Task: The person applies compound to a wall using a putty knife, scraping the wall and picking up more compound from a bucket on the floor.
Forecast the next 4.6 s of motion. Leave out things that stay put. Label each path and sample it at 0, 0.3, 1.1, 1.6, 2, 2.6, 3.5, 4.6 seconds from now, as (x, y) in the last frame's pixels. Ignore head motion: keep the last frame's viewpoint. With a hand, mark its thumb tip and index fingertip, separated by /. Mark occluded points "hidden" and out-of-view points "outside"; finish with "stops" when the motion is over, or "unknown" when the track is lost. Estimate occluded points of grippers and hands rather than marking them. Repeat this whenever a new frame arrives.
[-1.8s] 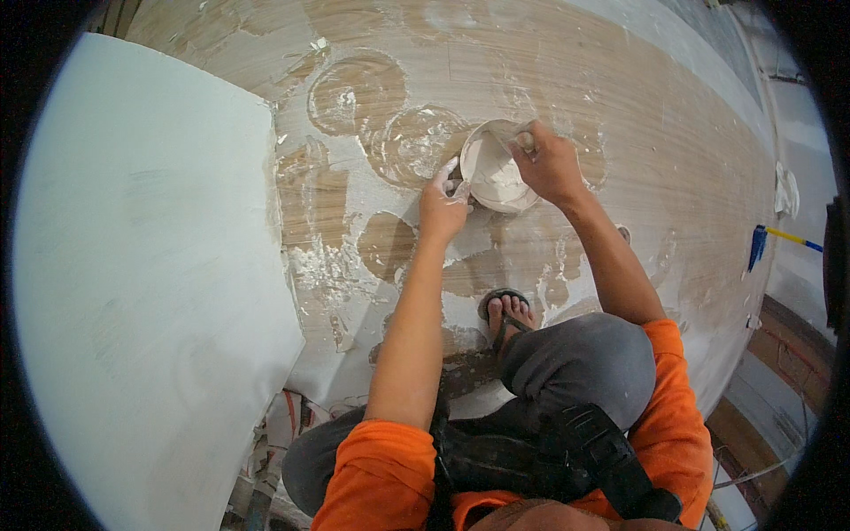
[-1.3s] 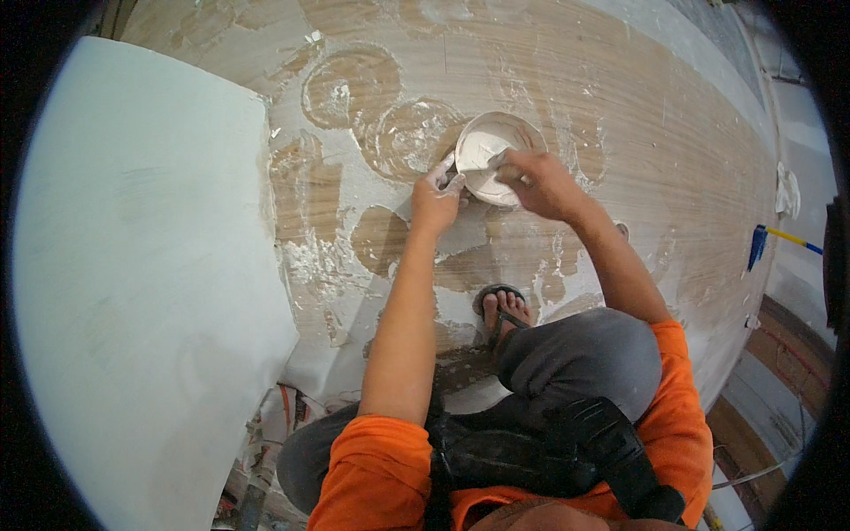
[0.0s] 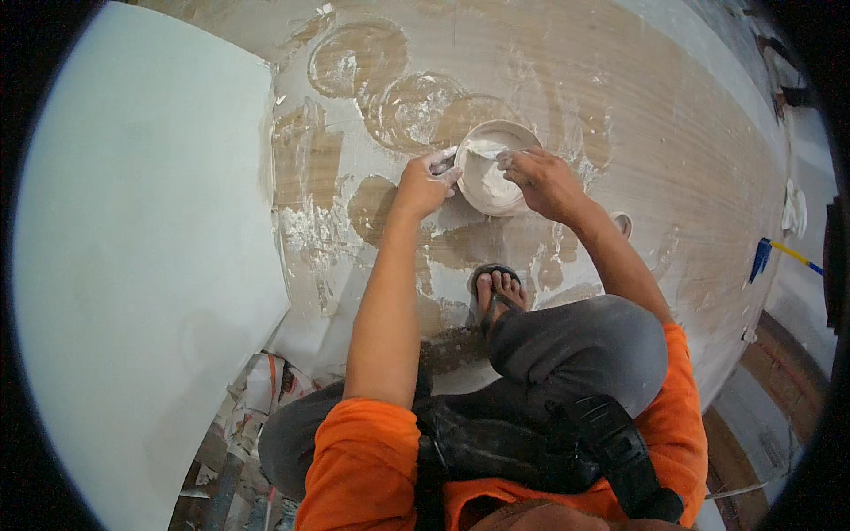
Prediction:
putty knife: (499, 157) (519, 177) (517, 193) (553, 157) (519, 48) (357, 87) (294, 200) (267, 220)
left hand: (463, 170)/(458, 155) (461, 169)/(455, 154) (461, 169)/(456, 157) (454, 140)/(440, 128) (370, 212)/(356, 212) (319, 345)/(326, 347) (298, 350)/(295, 352) (315, 326)/(290, 332)
right hand: (517, 178)/(509, 170) (526, 188)/(523, 181) (527, 199)/(515, 189) (590, 147)/(579, 145) (561, 37)/(545, 20) (356, 81)/(364, 76) (293, 204)/(297, 192) (265, 230)/(271, 218)

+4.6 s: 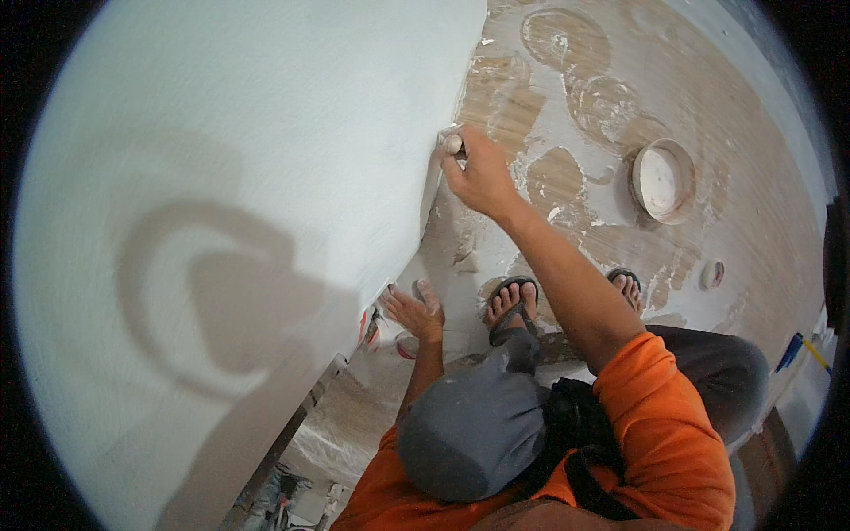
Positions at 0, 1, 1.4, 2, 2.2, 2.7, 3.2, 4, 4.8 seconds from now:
putty knife: (449, 145) (470, 132) (509, 127) (462, 102) (501, 94) (503, 108) (475, 112) (510, 111) (481, 136)
right hand: (444, 153)/(452, 144) (464, 139)/(472, 128) (506, 129)/(513, 121) (453, 110)/(463, 105) (501, 100)/(508, 98) (498, 112)/(506, 110) (470, 118)/(479, 112) (517, 124)/(521, 116) (491, 151)/(494, 141)

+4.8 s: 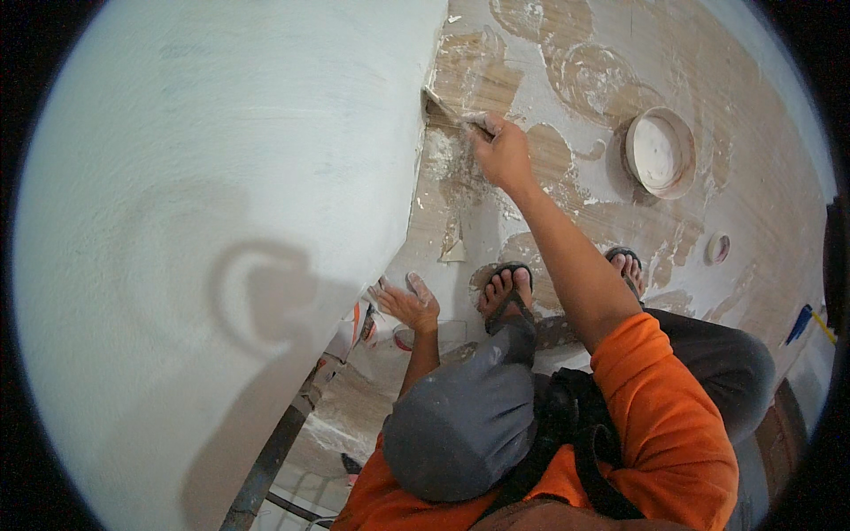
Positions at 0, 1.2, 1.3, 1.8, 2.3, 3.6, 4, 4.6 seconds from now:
putty knife: (460, 118) (436, 87) (431, 88) (451, 65) (485, 87) (435, 83) (469, 75) (435, 76)
right hand: (471, 133)/(474, 122) (444, 80)/(459, 68) (431, 77)/(448, 68) (448, 68)/(457, 59) (488, 95)/(489, 84) (438, 83)/(454, 87) (483, 69)/(483, 67) (437, 73)/(441, 69)

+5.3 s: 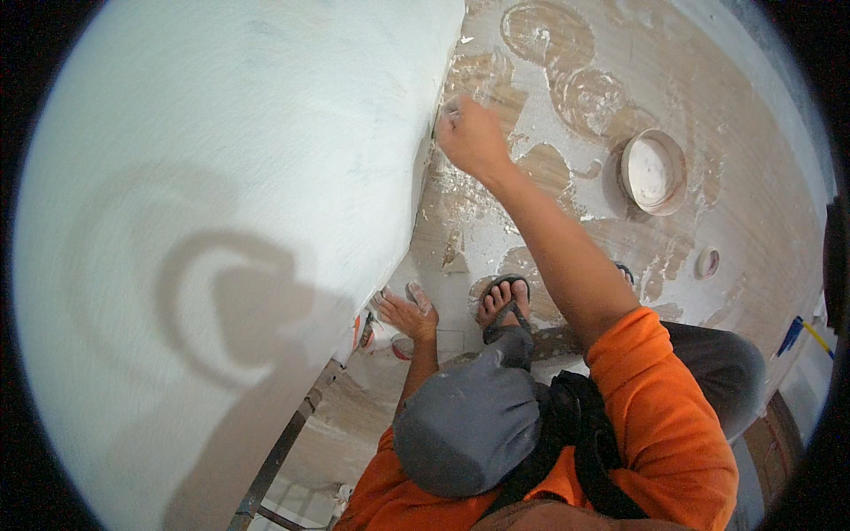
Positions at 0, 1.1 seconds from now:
putty knife: (444, 117) (700, 174)
left hand: (414, 283)/(382, 286) (501, 247)/(496, 234)
right hand: (445, 119)/(452, 111) (712, 186)/(704, 175)

